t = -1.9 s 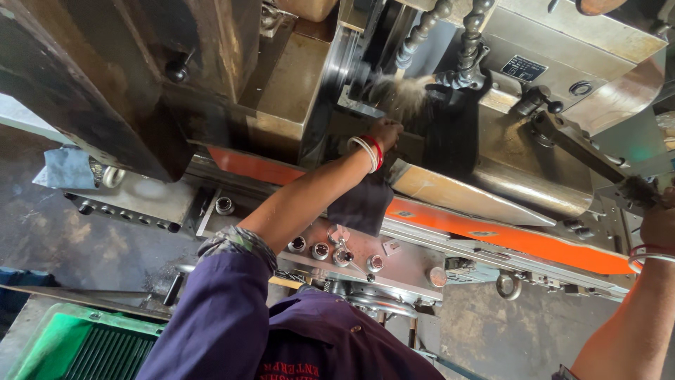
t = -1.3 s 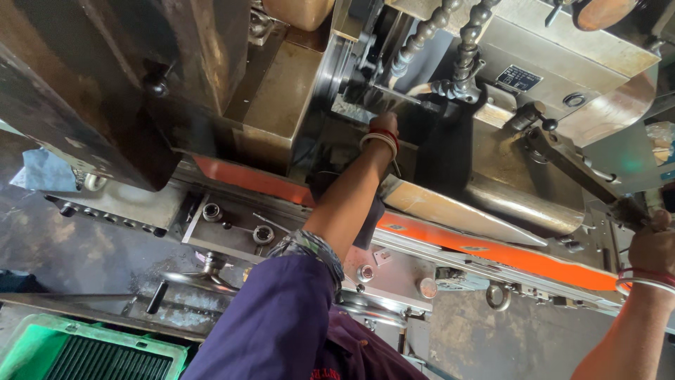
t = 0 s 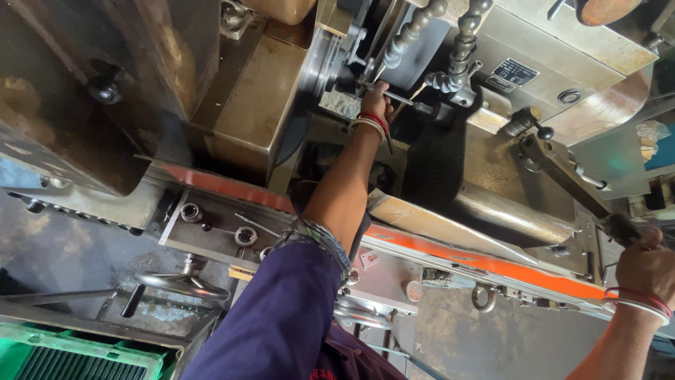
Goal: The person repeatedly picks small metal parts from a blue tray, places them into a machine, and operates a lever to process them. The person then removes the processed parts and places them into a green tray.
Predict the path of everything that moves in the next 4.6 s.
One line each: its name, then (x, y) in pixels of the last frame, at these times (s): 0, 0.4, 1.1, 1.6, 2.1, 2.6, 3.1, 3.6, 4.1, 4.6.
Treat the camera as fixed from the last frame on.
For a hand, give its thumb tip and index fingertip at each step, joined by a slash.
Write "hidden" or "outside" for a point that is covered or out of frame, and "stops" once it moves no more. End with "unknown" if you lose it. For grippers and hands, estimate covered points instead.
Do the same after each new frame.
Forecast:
slender steel shaft: (395, 97) (395, 97) (383, 104) (374, 108) (372, 112) (372, 101) (374, 100) (374, 100) hidden hidden
slender steel shaft: (388, 142) (388, 141) (390, 122) (392, 109) (394, 112) (390, 97) (393, 94) (393, 96) hidden hidden
small metal driving clamp: (367, 84) (367, 86) (356, 96) (348, 103) (348, 104) (342, 99) (343, 101) (341, 101) hidden hidden
left hand: (386, 72)/(387, 87) (375, 69)/(387, 79) (369, 94)/(365, 97) (368, 86)/(371, 85) (372, 91)/(374, 93) (367, 77)/(368, 78) (362, 77)/(365, 73) (362, 76)/(365, 71) (404, 98)/(410, 84) (59, 198)/(54, 191)
right hand: (654, 241)/(637, 256) (650, 240)/(640, 252) (631, 235)/(646, 239) (632, 232)/(649, 233) (631, 229)/(645, 236) (630, 226)/(650, 228) (640, 240)/(638, 265) (628, 253)/(655, 253) (341, 282)/(346, 264) (204, 263)/(200, 232)

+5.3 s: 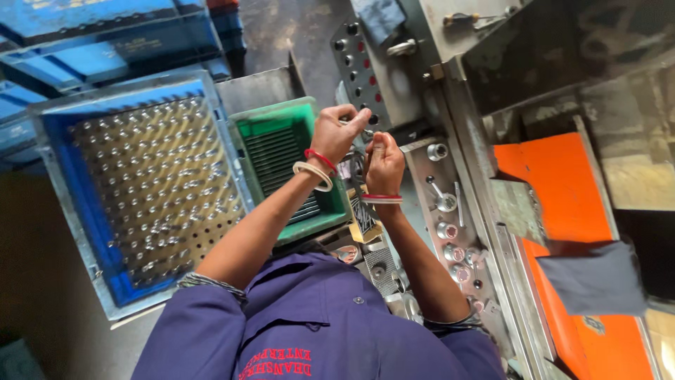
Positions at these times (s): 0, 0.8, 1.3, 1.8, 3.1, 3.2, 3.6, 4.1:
slender steel shaft: (360, 138) (274, 149) hidden hidden hidden hidden hidden hidden
slender steel shaft: hidden hidden hidden (248, 183) (321, 209) (319, 211) (310, 232) (267, 201)
small metal driving clamp: (347, 121) (294, 137) (280, 162) (266, 188) (306, 188) (304, 189) (304, 202) (267, 164)
left hand: (368, 112)/(359, 125) (222, 148)/(222, 160) (246, 216)/(249, 219) (222, 167)/(223, 183) (329, 184)/(321, 201) (328, 186)/(318, 203) (329, 206)/(324, 215) (272, 147)/(275, 150)
right hand: (380, 135)/(370, 151) (280, 150)/(278, 141) (260, 156)/(264, 159) (265, 192)/(261, 192) (328, 229)/(329, 220) (324, 230)/(326, 219) (305, 254)/(327, 268) (375, 295)/(374, 310)

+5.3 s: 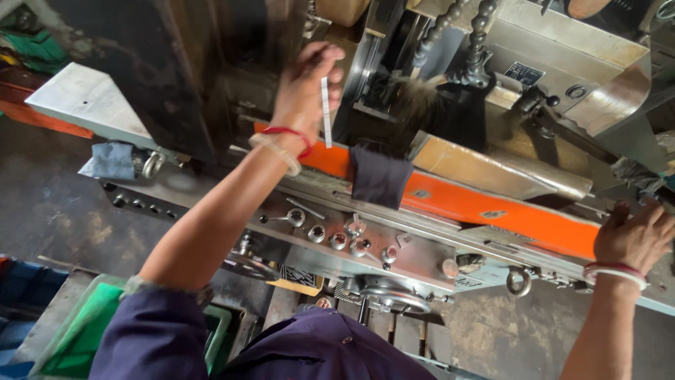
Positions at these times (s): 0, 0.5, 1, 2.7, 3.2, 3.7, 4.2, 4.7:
slender steel shaft: (326, 112) (404, 144) hidden (417, 136) (423, 127) (421, 125) stops
left hand: (335, 55)/(338, 57) (412, 80)/(412, 84) (423, 110)/(422, 111) (426, 73)/(429, 81) (420, 65)/(423, 75) (418, 63)/(420, 72) (418, 68)/(424, 73) (404, 62)/(419, 73)
right hand: (623, 210)/(641, 214) (664, 157)/(659, 168) (661, 160)/(657, 157) unknown

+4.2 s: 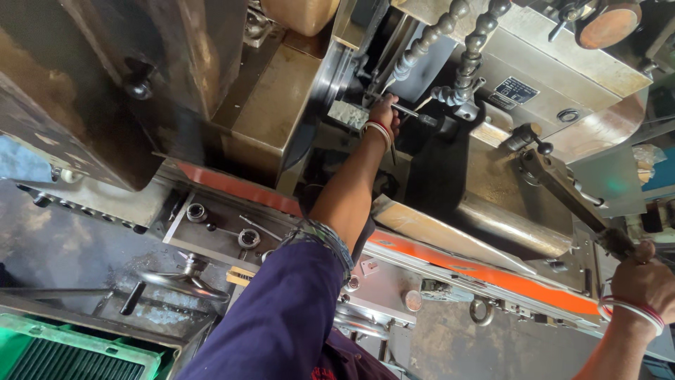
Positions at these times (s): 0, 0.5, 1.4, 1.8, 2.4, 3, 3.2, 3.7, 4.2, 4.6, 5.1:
slender steel shaft: (403, 109) (400, 108) (400, 144) (393, 132) (380, 111) hidden hidden hidden (4, 349) outside outside
slender steel shaft: (393, 154) (394, 150) (391, 128) (390, 118) (398, 108) (376, 123) (363, 133) hidden hidden hidden hidden
small metal driving clamp: hidden hidden hidden (368, 99) (371, 94) (343, 97) (325, 98) hidden hidden hidden hidden
small metal driving clamp: (376, 97) (370, 97) (358, 105) (354, 108) (354, 111) (319, 114) (298, 116) (27, 293) outside outside outside
left hand: (396, 86)/(402, 91) (380, 77)/(397, 92) (380, 111)/(383, 106) (374, 87)/(374, 91) (371, 86)/(370, 84) (410, 107)/(410, 87) (324, 128)/(307, 115) (39, 269)/(53, 282) outside outside outside
right hand: (648, 254)/(636, 275) (648, 257)/(638, 278) (623, 243)/(637, 249) (623, 247)/(640, 239) (633, 261)/(631, 280) (367, 280)/(377, 264) (250, 260)/(248, 246) (138, 278)/(148, 274) (12, 337)/(26, 358) outside outside

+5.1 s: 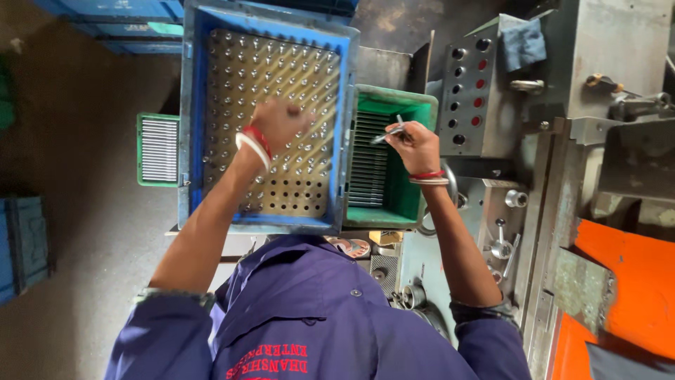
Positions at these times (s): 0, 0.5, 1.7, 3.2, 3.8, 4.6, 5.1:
slender steel shaft: hidden hidden (397, 190) (425, 188) (231, 156) (210, 169) (213, 168)
small metal driving clamp: (401, 128) hidden (405, 159) (413, 158) hidden hidden hidden
left hand: (310, 112)/(298, 123) (274, 170)/(275, 174) (395, 155)/(397, 166) (438, 173)/(425, 179) (275, 176)/(273, 177) (276, 174)/(273, 161) (277, 175)/(275, 166)
right hand: (385, 135)/(388, 127) (357, 133)/(359, 140) (403, 214)/(410, 217) (440, 240)/(433, 262) (418, 264)/(409, 279) (411, 276)/(403, 283) (409, 276)/(402, 279)

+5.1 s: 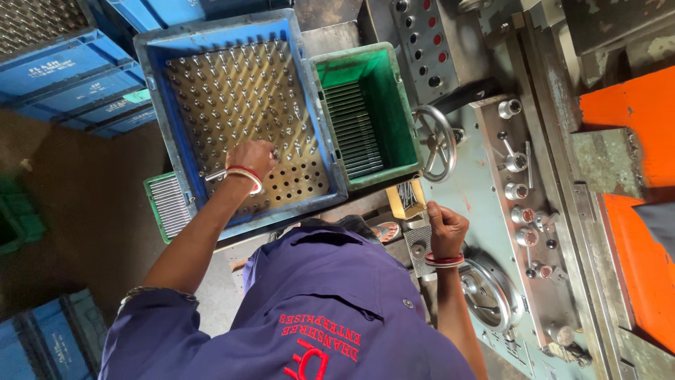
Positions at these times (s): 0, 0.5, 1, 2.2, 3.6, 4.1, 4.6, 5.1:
slender steel shaft: (215, 175) (263, 177) hidden outside outside outside outside outside
left hand: (275, 162)/(271, 155) (304, 137)/(299, 131) (483, 123)/(484, 127) outside outside outside outside outside
right hand: (432, 203)/(427, 211) (436, 232)/(438, 242) (520, 350)/(526, 353) outside outside outside outside outside

